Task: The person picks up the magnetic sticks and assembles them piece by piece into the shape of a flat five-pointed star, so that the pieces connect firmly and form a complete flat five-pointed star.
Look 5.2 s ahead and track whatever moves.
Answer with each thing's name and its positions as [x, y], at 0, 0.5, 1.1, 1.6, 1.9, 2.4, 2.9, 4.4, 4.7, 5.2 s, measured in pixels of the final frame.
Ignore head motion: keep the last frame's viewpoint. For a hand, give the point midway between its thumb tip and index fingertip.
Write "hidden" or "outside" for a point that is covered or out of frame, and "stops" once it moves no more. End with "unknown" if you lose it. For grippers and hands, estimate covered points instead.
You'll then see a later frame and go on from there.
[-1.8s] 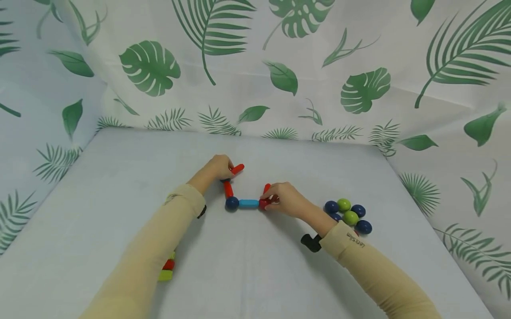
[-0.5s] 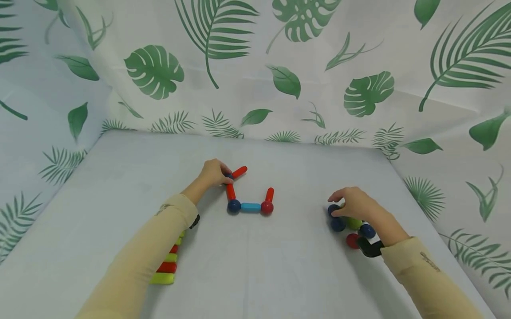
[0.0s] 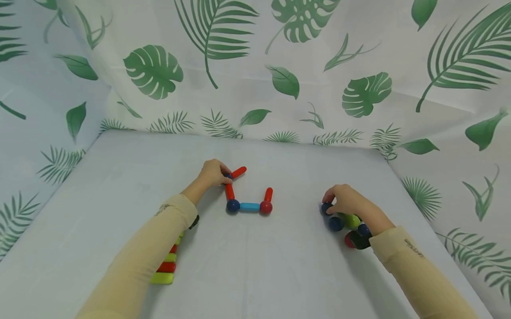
dark blue magnetic ball: [327, 208] [296, 193] [264, 175] [251, 170] [251, 170] [251, 168] [251, 169] [233, 171] [232, 171] [236, 174]
left hand: [240, 177] [240, 178] [239, 178] [240, 178] [240, 178] [240, 177] [240, 178] [234, 193] stops
right hand: [332, 207] [305, 192] [273, 172] [261, 168] [260, 167] [259, 167] [262, 169] [281, 195] stops

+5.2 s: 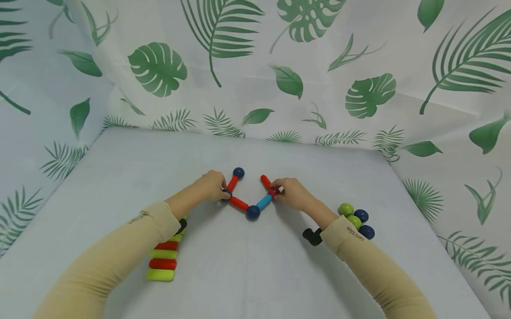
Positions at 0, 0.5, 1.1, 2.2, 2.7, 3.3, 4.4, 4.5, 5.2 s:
dark blue magnetic ball: [239, 173] [239, 173] [239, 173] hidden [231, 178] [227, 186] stops
yellow-green magnetic stick: hidden [186, 197] [204, 180] [252, 171] [245, 175] [237, 177] stops
lime green magnetic ball: [346, 210] [346, 210] [346, 210] [346, 210] [346, 210] [346, 210] [345, 209] [345, 208] [283, 170]
left hand: [234, 192] [196, 191] [211, 179] [257, 170] [248, 175] [241, 181] stops
right hand: [281, 192] [281, 193] [282, 194] [282, 194] [282, 192] [281, 185] [349, 207] [349, 208] [290, 171]

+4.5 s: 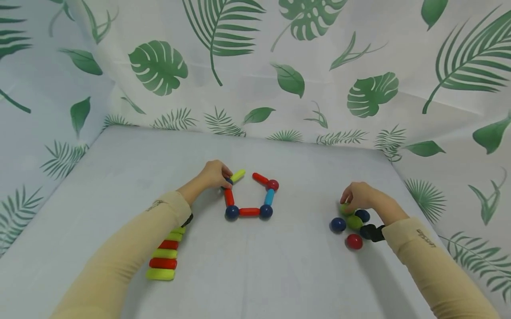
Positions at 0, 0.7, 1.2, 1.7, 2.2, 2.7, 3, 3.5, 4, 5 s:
dark blue magnetic ball: [228, 183] [228, 184] [228, 184] [228, 183] [227, 184] [228, 184] [228, 184] [225, 197] stops
yellow-green magnetic stick: [238, 176] [238, 176] [238, 176] [238, 176] [238, 176] [239, 176] [238, 177] [232, 185] stops
lime green magnetic ball: [347, 208] [284, 169] [254, 164] [248, 168] [249, 169] [249, 169] [247, 169] [238, 174] stops
left hand: [241, 181] [241, 181] [241, 181] [241, 181] [241, 181] [241, 182] [240, 182] [237, 193] [237, 196] [189, 198]
right hand: [350, 207] [291, 170] [262, 164] [256, 169] [276, 182] [278, 183] [277, 182] [274, 176] [274, 177] [283, 207]

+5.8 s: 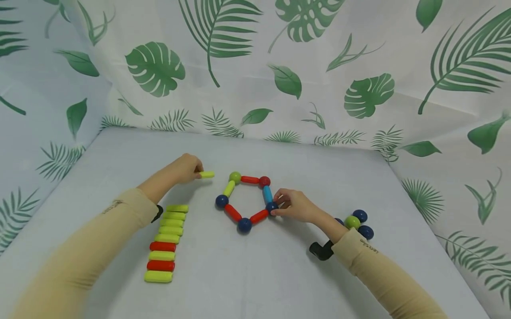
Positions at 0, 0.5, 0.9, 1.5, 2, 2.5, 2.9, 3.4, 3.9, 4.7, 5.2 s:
dark blue magnetic ball: [221, 201] [221, 201] [221, 201] [221, 201] [221, 201] [231, 213] [240, 219] [251, 220] [248, 223] stops
yellow-green magnetic stick: [229, 189] [229, 189] [229, 189] [229, 189] [229, 189] [230, 198] [232, 205] [237, 211] [235, 212] stops
lime green magnetic ball: [235, 177] [235, 177] [235, 177] [235, 177] [235, 178] [230, 184] [224, 192] [224, 202] [222, 203] stops
yellow-green magnetic stick: [206, 175] [237, 161] [246, 166] [246, 168] [245, 169] [234, 172] [224, 179] hidden hidden [213, 189] [213, 189]
yellow-green magnetic stick: [177, 208] [177, 208] [177, 208] [177, 208] hidden hidden hidden hidden hidden [179, 208] [182, 198]
left hand: [211, 176] [242, 164] [251, 168] [251, 170] [246, 171] [239, 182] [233, 190] [233, 199] [230, 200] [186, 203] [187, 197]
right hand: [281, 207] [281, 208] [281, 208] [280, 208] [281, 208] [286, 197] [282, 186] [276, 180] [277, 179] [280, 199] [282, 210]

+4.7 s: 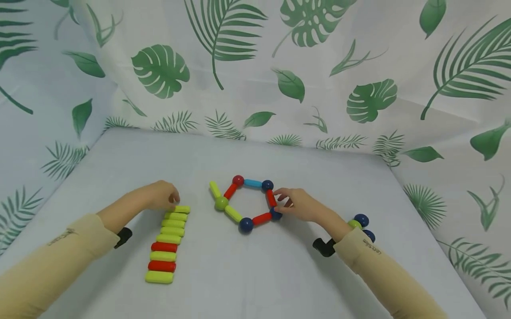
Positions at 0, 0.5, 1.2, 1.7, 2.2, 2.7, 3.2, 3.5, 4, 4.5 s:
dark blue magnetic ball: [246, 225] [246, 225] [246, 225] [246, 225] [246, 225] [246, 225] [232, 220] [226, 215] stops
yellow-green magnetic stick: [233, 214] [233, 214] [233, 214] [233, 214] [233, 214] [233, 214] [227, 205] [228, 199] stops
lime green magnetic ball: [221, 204] [221, 204] [221, 204] [221, 204] [221, 204] [223, 203] [224, 192] [231, 186] stops
yellow-green magnetic stick: [215, 190] [215, 190] [215, 190] [215, 190] [215, 190] [219, 183] [224, 177] [237, 175] [242, 177] [243, 177]
yellow-green magnetic stick: [181, 209] [184, 199] [221, 176] [225, 179] [224, 178] [224, 179] [235, 174] [250, 174] [256, 177] [257, 178]
left hand: [188, 204] [189, 198] [225, 175] [228, 177] [225, 180] [232, 202] [232, 190] [239, 182] [244, 183] [245, 187]
right hand: [282, 202] [284, 212] [284, 212] [284, 212] [284, 210] [279, 185] [281, 194] [284, 207] [284, 215] [329, 205]

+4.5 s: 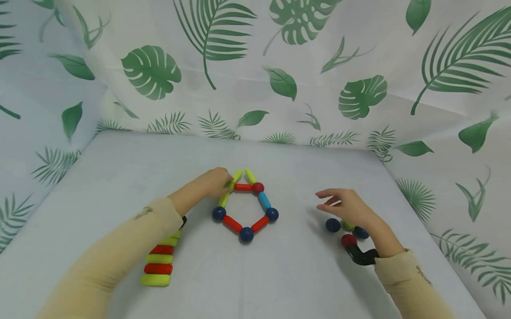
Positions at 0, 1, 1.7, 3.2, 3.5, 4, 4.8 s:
dark blue magnetic ball: [219, 214] [220, 212] [218, 211] [218, 211] [218, 212] [218, 212] [233, 232]
lime green magnetic ball: [229, 187] [228, 185] [228, 185] [228, 185] [228, 185] [228, 186] [216, 203]
yellow-green magnetic stick: [237, 177] [237, 177] [237, 177] [237, 177] [237, 177] [237, 176] [213, 190]
yellow-green magnetic stick: [251, 176] [251, 176] [251, 176] [251, 176] [251, 176] [251, 178] [225, 183]
dark blue magnetic ball: [355, 215] [355, 215] [335, 188] [246, 167] [245, 167] [245, 167] [210, 178]
left hand: [239, 187] [228, 213] [227, 211] [227, 211] [227, 211] [226, 214] [240, 233]
right hand: [323, 202] [364, 210] [341, 184] [254, 165] [254, 165] [277, 211] [275, 197]

